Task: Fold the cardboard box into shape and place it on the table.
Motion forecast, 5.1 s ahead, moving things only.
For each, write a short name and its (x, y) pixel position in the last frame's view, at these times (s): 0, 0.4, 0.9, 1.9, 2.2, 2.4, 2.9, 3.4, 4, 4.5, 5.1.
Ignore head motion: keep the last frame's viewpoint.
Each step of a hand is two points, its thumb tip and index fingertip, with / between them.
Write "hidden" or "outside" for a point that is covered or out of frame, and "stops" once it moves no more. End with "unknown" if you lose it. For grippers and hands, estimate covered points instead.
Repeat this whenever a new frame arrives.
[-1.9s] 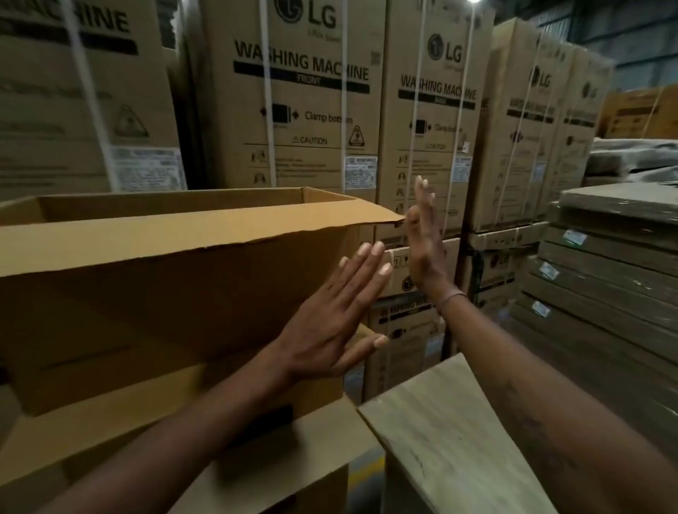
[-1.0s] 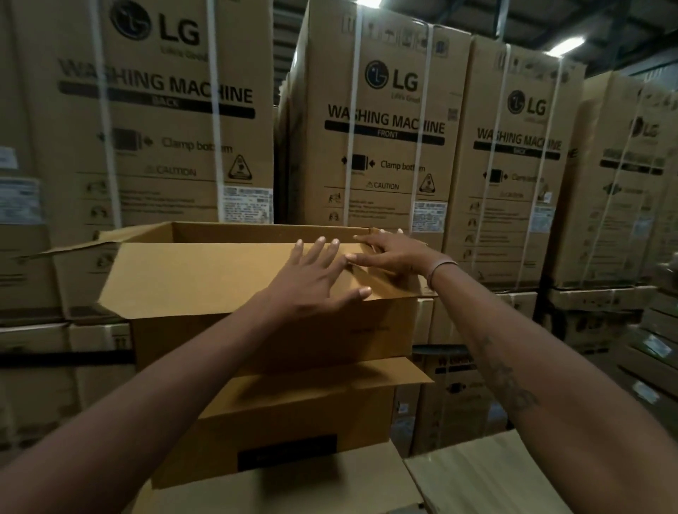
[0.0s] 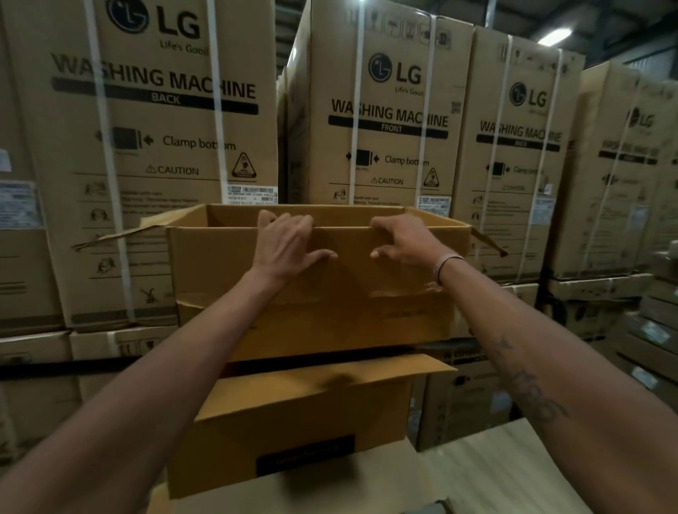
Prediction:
brown cardboard box: (315, 278) (436, 243) (646, 318) (656, 504) (653, 502) (655, 507) outside outside outside outside outside
left hand: (335, 255)/(305, 238) (434, 228)/(426, 208) (603, 315)/(605, 299) outside outside (641, 509)/outside (612, 498)/(600, 468) (612, 512)/(594, 463) (586, 462)/(599, 436) (597, 499)/(605, 464) outside/(625, 487)
right hand: (372, 252)/(367, 236) (488, 238)/(486, 217) outside outside outside outside (656, 507)/outside outside outside outside outside

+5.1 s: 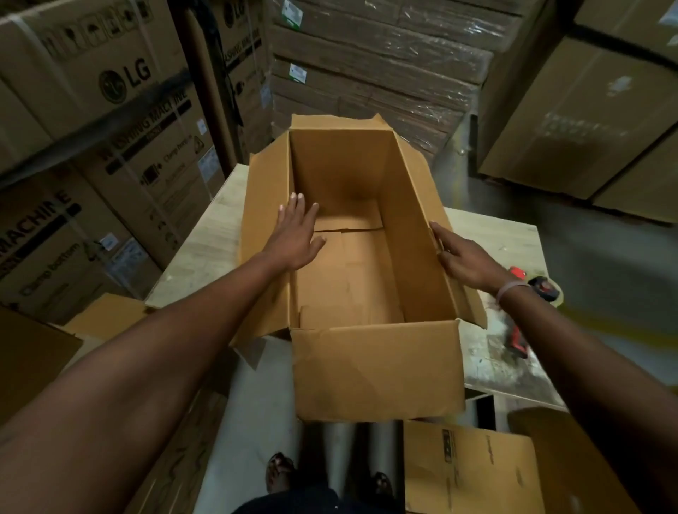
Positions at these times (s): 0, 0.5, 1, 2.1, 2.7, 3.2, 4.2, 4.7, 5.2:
brown cardboard box: (355, 265) (364, 265) (364, 245) (351, 254) (351, 261) (354, 252) (351, 253) (371, 258) (379, 257)
left hand: (324, 234)/(314, 202) (325, 217)/(301, 199) (266, 187)/(289, 199) (316, 226)/(298, 179) (307, 218)/(287, 175) (308, 199)/(275, 169) (229, 142)/(243, 142) (353, 205)/(340, 179) (354, 208)/(340, 178)
right hand: (436, 247)/(432, 220) (449, 346)/(438, 254) (432, 287)/(446, 247) (389, 261)/(421, 216) (361, 142)/(393, 128) (408, 91)/(388, 124) (369, 175)/(369, 161) (379, 181)/(387, 161) (417, 192)/(450, 170)

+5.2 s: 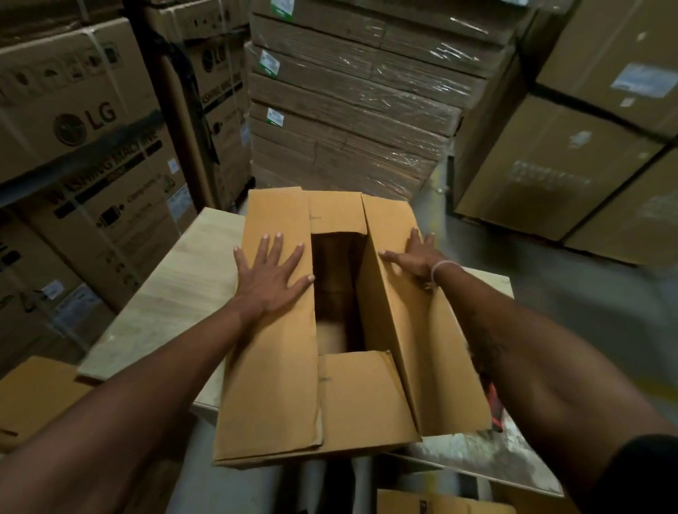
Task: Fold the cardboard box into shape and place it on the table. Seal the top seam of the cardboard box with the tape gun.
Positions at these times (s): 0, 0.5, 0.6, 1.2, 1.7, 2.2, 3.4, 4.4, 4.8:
brown cardboard box: (341, 323) (320, 331) (318, 330) (329, 344) (335, 348) (334, 346) (337, 349) (329, 320) (325, 310)
red and black tape gun: (494, 403) (494, 403) (494, 403) (494, 403) (494, 403) (511, 369) (478, 311) (320, 168) (297, 156)
left hand: (311, 273)/(299, 239) (313, 274)/(299, 240) (309, 272)/(298, 239) (319, 298)/(304, 266) (342, 307)/(334, 279) (349, 313)/(335, 279) (346, 314)/(343, 280) (295, 211)/(293, 201) (281, 190)/(292, 187)
right hand: (381, 253)/(416, 229) (327, 211)/(336, 207) (316, 244)/(329, 226) (326, 297)/(337, 261) (391, 288)/(399, 277) (477, 400)/(503, 401) (452, 321)/(447, 321) (328, 215)/(329, 211) (312, 212)/(319, 208)

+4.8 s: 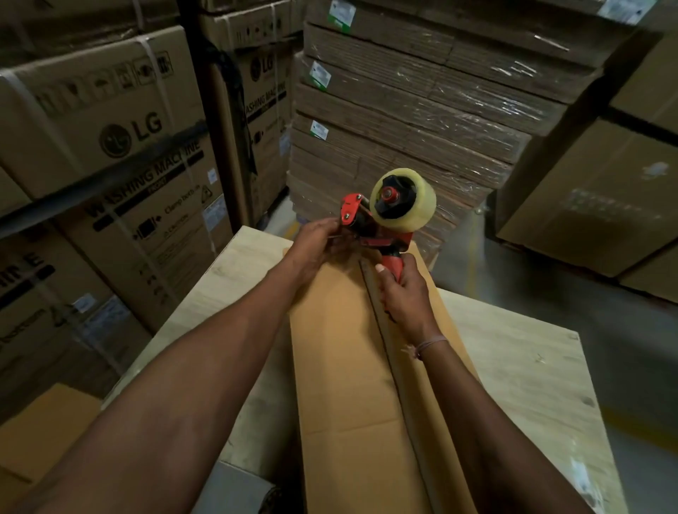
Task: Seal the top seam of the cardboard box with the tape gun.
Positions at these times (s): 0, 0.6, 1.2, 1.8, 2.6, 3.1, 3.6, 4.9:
brown cardboard box: (381, 376) (385, 369) (385, 362) (382, 352) (385, 355) (387, 353) (386, 370) (398, 392)
red and black tape gun: (389, 217) (382, 219) (384, 222) (375, 225) (375, 259) (374, 267) (370, 264) (401, 345)
left hand: (339, 229)/(350, 226) (343, 229)/(346, 231) (337, 237)/(346, 224) (353, 232)/(352, 222) (348, 241)/(349, 236) (347, 242)/(349, 236) (351, 247)/(350, 247) (357, 245)/(354, 241)
right hand: (378, 264)/(385, 257) (372, 272)/(382, 266) (374, 274)/(384, 272) (373, 277)/(385, 271) (383, 320)/(393, 305) (383, 328)/(391, 319) (375, 315)/(381, 305) (402, 396)/(408, 386)

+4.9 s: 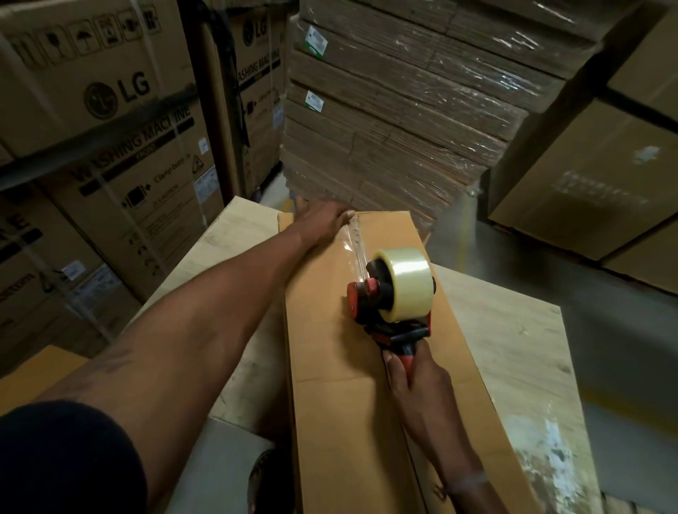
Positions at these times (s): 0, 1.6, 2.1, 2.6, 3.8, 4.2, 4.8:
brown cardboard box: (387, 355) (388, 376) (391, 375) (389, 376) (388, 389) (392, 400) (397, 419)
red and black tape gun: (392, 301) (402, 353) (424, 419) (424, 419) outside outside outside
left hand: (351, 213)/(348, 209) (364, 300)/(380, 282) (371, 310)/(384, 286) (374, 364)/(378, 341) (387, 360)/(404, 336) unknown
right hand: (391, 352)/(397, 344) (402, 418)/(415, 404) (427, 498)/(437, 488) (428, 496)/(439, 485) outside outside outside

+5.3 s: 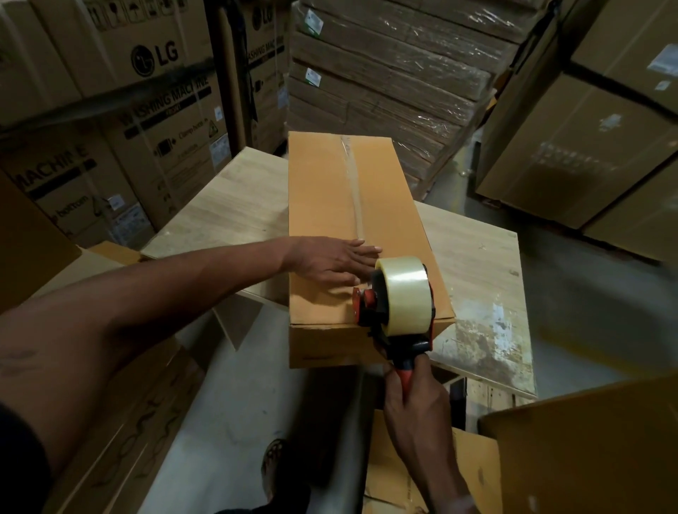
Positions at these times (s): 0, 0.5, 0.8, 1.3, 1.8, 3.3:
brown cardboard box: (360, 244) (360, 246) (364, 241) (364, 223) stops
red and black tape gun: (395, 312) (397, 308) (398, 298) (402, 267) (407, 311) (387, 347)
left hand: (360, 278)/(382, 272) (336, 328)/(384, 288) (343, 324)/(380, 281) (350, 289)/(382, 259) (350, 292)/(387, 257) (358, 295)/(398, 270)
right hand: (390, 371)/(396, 367) (392, 367)/(395, 365) (390, 356)/(395, 354) (397, 321)/(403, 316) (399, 370)/(403, 362) (366, 382)/(371, 377)

